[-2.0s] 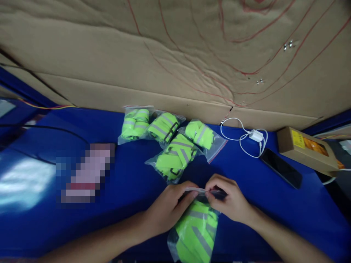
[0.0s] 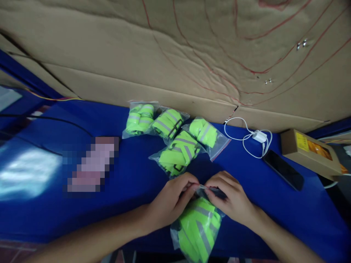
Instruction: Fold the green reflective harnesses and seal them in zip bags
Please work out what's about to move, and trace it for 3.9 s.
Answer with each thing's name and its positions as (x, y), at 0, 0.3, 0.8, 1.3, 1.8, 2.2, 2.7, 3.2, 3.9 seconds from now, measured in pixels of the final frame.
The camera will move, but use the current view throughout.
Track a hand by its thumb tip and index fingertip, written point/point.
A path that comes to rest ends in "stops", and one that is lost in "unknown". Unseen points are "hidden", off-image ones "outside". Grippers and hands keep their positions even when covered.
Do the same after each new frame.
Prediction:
zip bag with green reflective harness: (197, 227) (198, 232) (195, 232) (196, 233) (198, 233) (209, 209) (209, 178) (234, 145) (234, 145)
zip bag with green reflective harness: (179, 153) (179, 153) (179, 153) (179, 153) (179, 153) (179, 153) (179, 153) (182, 155) (187, 174)
left hand: (197, 186)/(200, 189) (198, 187)/(200, 192) (197, 188)/(200, 189) (200, 190)/(202, 193) (207, 207)/(206, 186) (207, 230)/(207, 179) (194, 189)/(200, 162) (182, 160)/(180, 148) (174, 148)/(185, 157)
right hand: (209, 190)/(207, 192) (208, 193)/(209, 195) (207, 191)/(207, 195) (207, 193)/(209, 198) (214, 186)/(212, 189) (230, 171)/(229, 171) (221, 178)/(216, 162) (226, 160)/(216, 162) (226, 172)/(216, 172)

